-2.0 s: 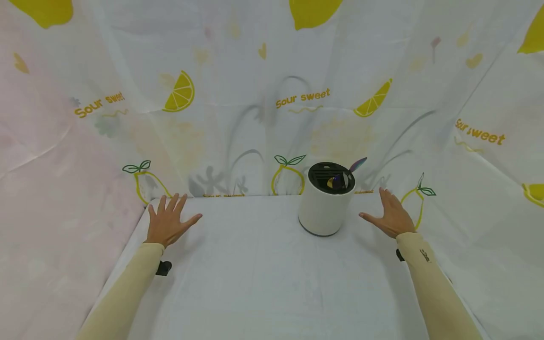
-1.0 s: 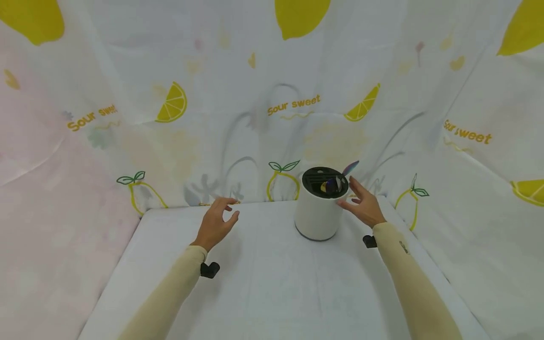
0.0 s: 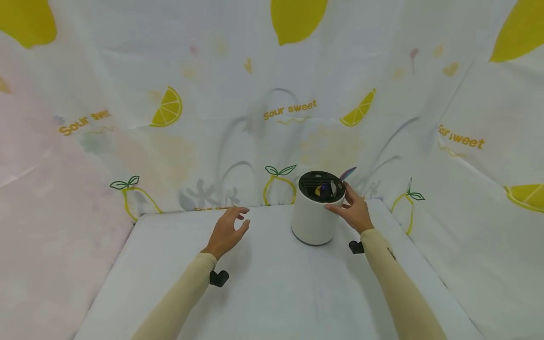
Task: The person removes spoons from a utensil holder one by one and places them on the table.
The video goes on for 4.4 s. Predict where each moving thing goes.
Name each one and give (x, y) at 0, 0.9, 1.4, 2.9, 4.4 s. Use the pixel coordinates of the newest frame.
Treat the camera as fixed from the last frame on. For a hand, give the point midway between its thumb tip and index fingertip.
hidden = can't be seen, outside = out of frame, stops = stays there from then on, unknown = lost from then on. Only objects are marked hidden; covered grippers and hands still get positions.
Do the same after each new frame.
gold long spoon: (318, 191) (318, 191) (318, 191) (322, 186) (278, 168)
left hand: (244, 217) (293, 187) (310, 188) (314, 185) (262, 152)

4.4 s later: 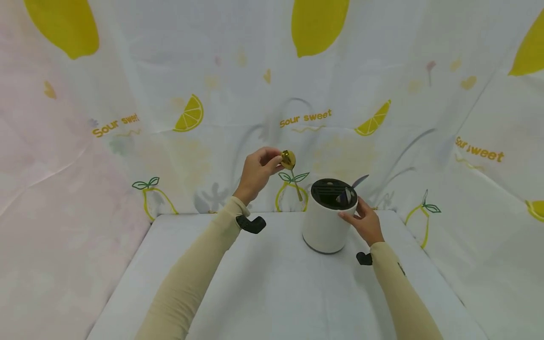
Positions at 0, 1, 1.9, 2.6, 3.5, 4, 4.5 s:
gold long spoon: (292, 173) (275, 201) (272, 226) (275, 240) (278, 254) (281, 265) (281, 269)
left hand: (278, 157) (263, 178) (260, 201) (262, 214) (262, 228) (266, 238) (265, 244)

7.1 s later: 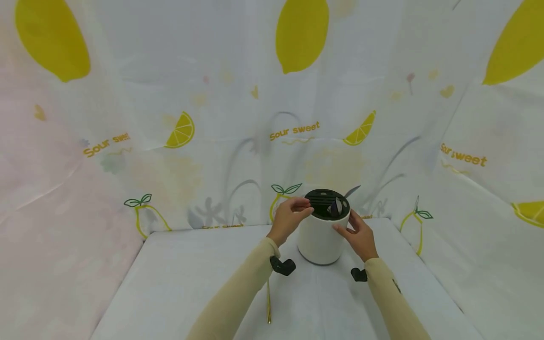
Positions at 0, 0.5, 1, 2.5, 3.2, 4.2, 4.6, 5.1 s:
dark purple long spoon: (333, 209) (333, 209) (333, 208) (327, 200) (320, 188) (278, 206) (265, 218) (256, 238)
left hand: (308, 206) (323, 208) (327, 210) (322, 203) (311, 178) (267, 188) (254, 200) (245, 217)

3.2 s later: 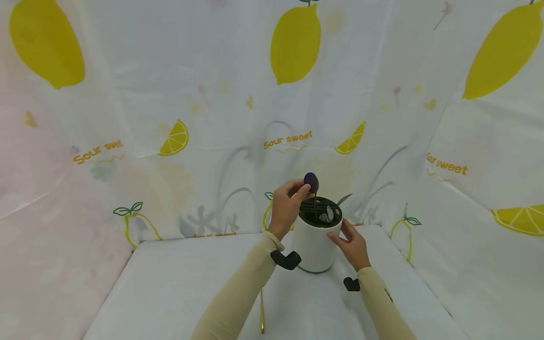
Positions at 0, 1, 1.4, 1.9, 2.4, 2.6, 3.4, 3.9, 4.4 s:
dark purple long spoon: (314, 195) (272, 212) (258, 224) (249, 244) (248, 260) (242, 264) (236, 277) (237, 281) (237, 286)
left hand: (306, 185) (263, 194) (249, 207) (240, 223) (237, 235) (233, 236) (228, 248) (229, 253) (230, 259)

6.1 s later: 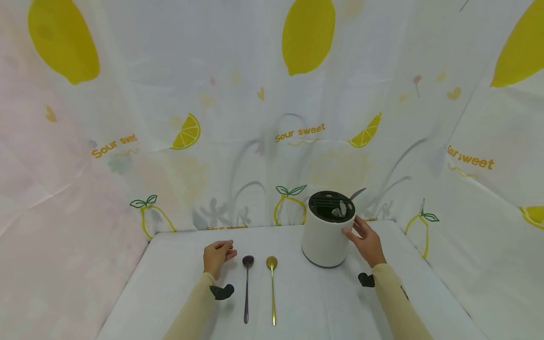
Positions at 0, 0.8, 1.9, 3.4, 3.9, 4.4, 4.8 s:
left hand: (227, 243) (235, 233) (284, 216) (336, 211) (337, 211) (333, 210) (330, 200)

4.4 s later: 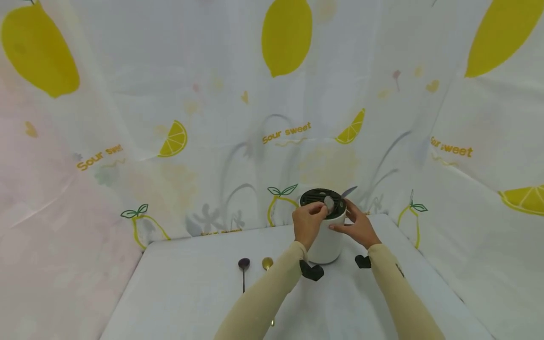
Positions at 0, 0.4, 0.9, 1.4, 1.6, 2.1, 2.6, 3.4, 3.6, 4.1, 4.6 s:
silver spoon with black handle: (329, 204) (327, 197) (318, 190) (307, 186) (298, 182) (270, 188) (255, 209) (224, 253) (220, 259) (213, 270) (211, 277)
left hand: (323, 207) (319, 197) (305, 184) (287, 174) (275, 172) (247, 178) (236, 193) (209, 222) (204, 228) (198, 240) (195, 248)

